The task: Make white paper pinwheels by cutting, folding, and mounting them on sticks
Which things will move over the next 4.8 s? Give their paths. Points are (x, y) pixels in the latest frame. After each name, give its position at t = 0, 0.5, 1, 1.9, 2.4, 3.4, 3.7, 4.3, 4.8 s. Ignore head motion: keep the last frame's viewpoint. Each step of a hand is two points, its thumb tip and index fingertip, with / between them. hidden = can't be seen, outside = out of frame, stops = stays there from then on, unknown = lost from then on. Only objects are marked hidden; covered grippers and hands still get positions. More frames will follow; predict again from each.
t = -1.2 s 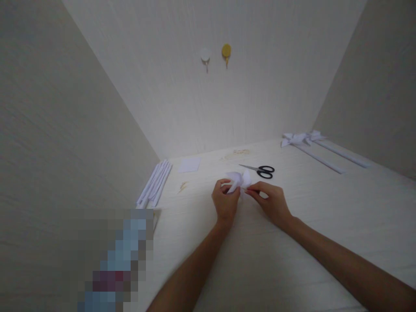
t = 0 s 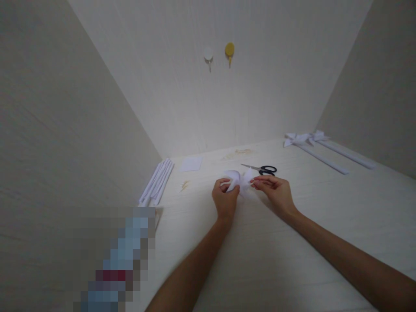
right hand: (254, 182)/(254, 180) (253, 190)/(250, 190) (252, 190)/(250, 191) (250, 191)/(247, 192) (250, 191)/(247, 193) (249, 191)/(247, 193) (250, 190)/(247, 193) (251, 189)/(248, 192) (254, 189)/(248, 191)

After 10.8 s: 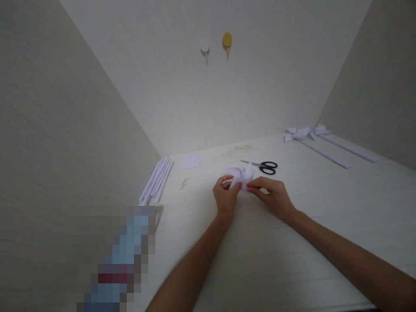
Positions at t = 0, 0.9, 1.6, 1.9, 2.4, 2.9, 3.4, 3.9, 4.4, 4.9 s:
white paper pinwheel head: (240, 177) (242, 178) (243, 181) (246, 185) (247, 187) (246, 188) (245, 187) (244, 186) stops
right hand: (248, 189)/(247, 189) (252, 184)/(249, 185) (253, 181)/(250, 185) (255, 178)/(253, 183) (256, 178)/(255, 183) (254, 180)/(255, 185) (252, 182)/(254, 188) stops

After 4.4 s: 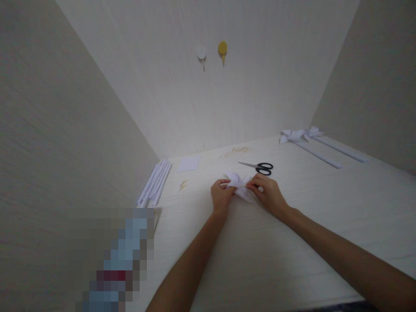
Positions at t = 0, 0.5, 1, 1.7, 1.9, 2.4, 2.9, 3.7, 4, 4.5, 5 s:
white paper pinwheel head: (240, 185) (240, 185) (241, 186) (240, 185) (241, 186) (241, 186) (240, 181) (245, 178) (247, 178) stops
left hand: (236, 188)/(231, 182) (236, 187)/(231, 182) (237, 186)/(233, 181) (238, 187)/(234, 182) (238, 188)/(234, 183) (238, 189)/(234, 183) (238, 185)/(237, 180) (240, 185)/(242, 177) (240, 188)/(247, 179) (239, 191)/(250, 181) (240, 191)/(251, 181)

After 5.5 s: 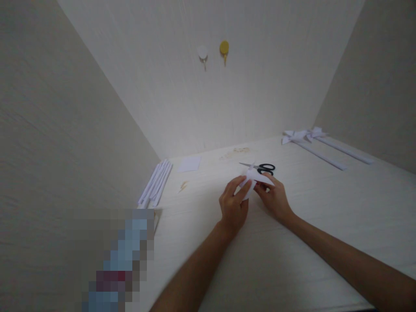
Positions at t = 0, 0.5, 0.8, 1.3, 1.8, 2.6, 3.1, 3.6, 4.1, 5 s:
white paper pinwheel head: (253, 179) (252, 178) (253, 178) (251, 179) (247, 182) (245, 182) (244, 181) (245, 182) (245, 182) (248, 184)
left hand: (244, 193)/(254, 182) (244, 193)/(253, 181) (245, 194)/(253, 181) (244, 195)/(246, 179) (238, 186)/(240, 181) (239, 185)/(242, 181) (239, 186)/(242, 181) (240, 185)/(243, 182) (240, 186)/(244, 184) (244, 189)/(249, 198)

